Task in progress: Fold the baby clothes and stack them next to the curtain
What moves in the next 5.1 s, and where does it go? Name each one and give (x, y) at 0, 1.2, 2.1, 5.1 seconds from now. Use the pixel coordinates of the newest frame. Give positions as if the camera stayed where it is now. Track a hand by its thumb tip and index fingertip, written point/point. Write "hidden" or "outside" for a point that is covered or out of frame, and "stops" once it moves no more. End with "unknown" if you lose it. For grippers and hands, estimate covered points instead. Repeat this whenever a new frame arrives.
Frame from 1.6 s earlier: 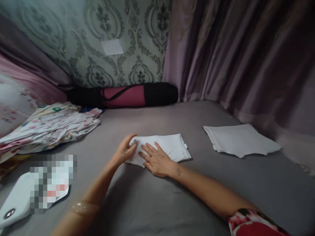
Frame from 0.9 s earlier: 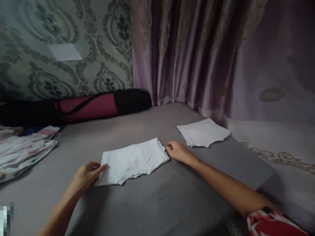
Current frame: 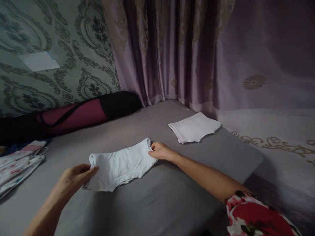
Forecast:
folded white baby garment: (121, 167) (202, 119) (197, 122) hidden
pink heart-print long-sleeved baby shirt: (17, 167) hidden hidden outside
right hand: (150, 153)/(151, 153) (216, 109)/(215, 108) (209, 115)/(207, 113) (129, 174)/(123, 163)

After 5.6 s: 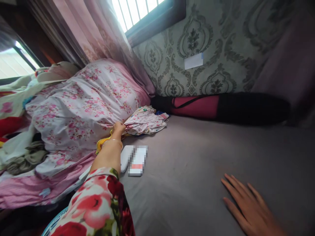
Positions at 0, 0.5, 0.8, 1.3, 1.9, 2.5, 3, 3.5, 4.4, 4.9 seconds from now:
pink heart-print long-sleeved baby shirt: (145, 121) (151, 117) (186, 126) (240, 165) (257, 197) (250, 188) (246, 176) (253, 145) (262, 147) (253, 127)
left hand: (125, 127)/(124, 126) (150, 104)/(150, 103) (194, 109)/(193, 109) (230, 141)/(234, 133) (273, 165)/(264, 166) (228, 162)/(226, 163) (219, 141)/(216, 141) (216, 97)/(212, 97) (224, 86)/(217, 88) (218, 85)/(215, 85)
right hand: (224, 202)/(221, 181) (224, 200)/(219, 182) (235, 177)/(230, 161) outside/(293, 158) (273, 176)/(260, 163) (282, 174)/(279, 176) (279, 166)/(276, 167) outside outside outside

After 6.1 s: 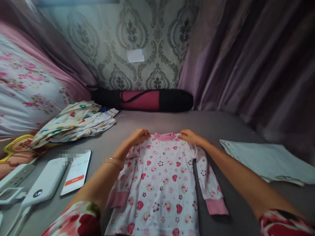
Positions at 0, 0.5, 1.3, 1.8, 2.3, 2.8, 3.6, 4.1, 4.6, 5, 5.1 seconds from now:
pink heart-print long-sleeved baby shirt: (160, 185) (159, 165) (158, 162) (159, 156) (158, 151) (160, 151) (162, 156) stops
left hand: (149, 135)/(150, 137) (149, 126)/(148, 127) (155, 122)/(153, 124) (163, 126)/(164, 124) (180, 134)/(182, 132) (183, 134)/(184, 131) (187, 139)/(185, 131) (189, 141)/(185, 130) (181, 142)/(179, 132) (128, 144)/(126, 142) (123, 149)/(119, 154)
right hand: (179, 136)/(180, 138) (174, 129)/(176, 130) (166, 124)/(166, 124) (207, 150)/(207, 155) (206, 175)/(202, 178) (234, 130)/(233, 131) (199, 134)/(196, 132) (195, 137)/(197, 133) (197, 138)/(201, 134) (193, 134)/(196, 131) (179, 132)/(177, 130)

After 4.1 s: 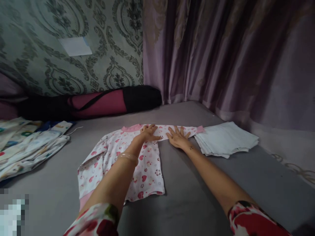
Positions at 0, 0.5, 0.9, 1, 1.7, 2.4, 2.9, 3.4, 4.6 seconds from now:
pink heart-print long-sleeved baby shirt: (140, 163) (140, 163) (140, 163) (140, 163) (136, 161) (137, 160) (137, 158) (136, 159) (132, 165)
left hand: (162, 139)/(158, 127) (154, 143)/(151, 131) (86, 166)/(84, 164) (79, 175)/(76, 182) (90, 176)/(84, 179) (67, 177)/(77, 167) (62, 174)/(56, 177) unknown
right hand: (167, 133)/(169, 128) (170, 132)/(173, 127) (165, 130)/(168, 126) (150, 132)/(149, 129) (107, 143)/(105, 139) (102, 147)/(106, 138) (103, 147)/(105, 137) (100, 147)/(104, 137) (95, 149)/(102, 137)

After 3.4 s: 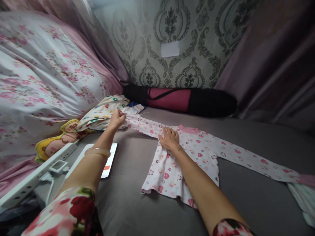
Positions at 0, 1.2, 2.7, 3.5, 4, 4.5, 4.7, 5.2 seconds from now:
pink heart-print long-sleeved baby shirt: (183, 162) (179, 165) (184, 165) (192, 172) (199, 175) (194, 175) (193, 176) (189, 172)
right hand: (160, 135)/(163, 128) (156, 135)/(161, 127) (226, 159)/(217, 155) (230, 157)/(224, 157) (240, 167)/(229, 161) (232, 212)/(246, 226) (234, 212)/(240, 217) (238, 218)/(225, 202)

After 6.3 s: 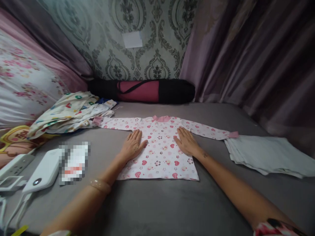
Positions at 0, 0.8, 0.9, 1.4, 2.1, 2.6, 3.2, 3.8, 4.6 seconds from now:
left hand: (146, 141)/(142, 132) (140, 169)/(142, 155) (135, 170)/(139, 156) (157, 163)/(157, 150) (142, 129)/(143, 133) (153, 116)/(154, 118) (152, 117)/(153, 118) (152, 115)/(149, 117) (165, 122)/(166, 122)
right hand: (173, 139)/(176, 130) (185, 181)/(175, 166) (188, 187)/(177, 171) (161, 173)/(156, 159) (179, 136)/(180, 144) (173, 118)/(170, 117) (172, 117)/(171, 117) (170, 117)/(171, 117) (180, 115)/(181, 110)

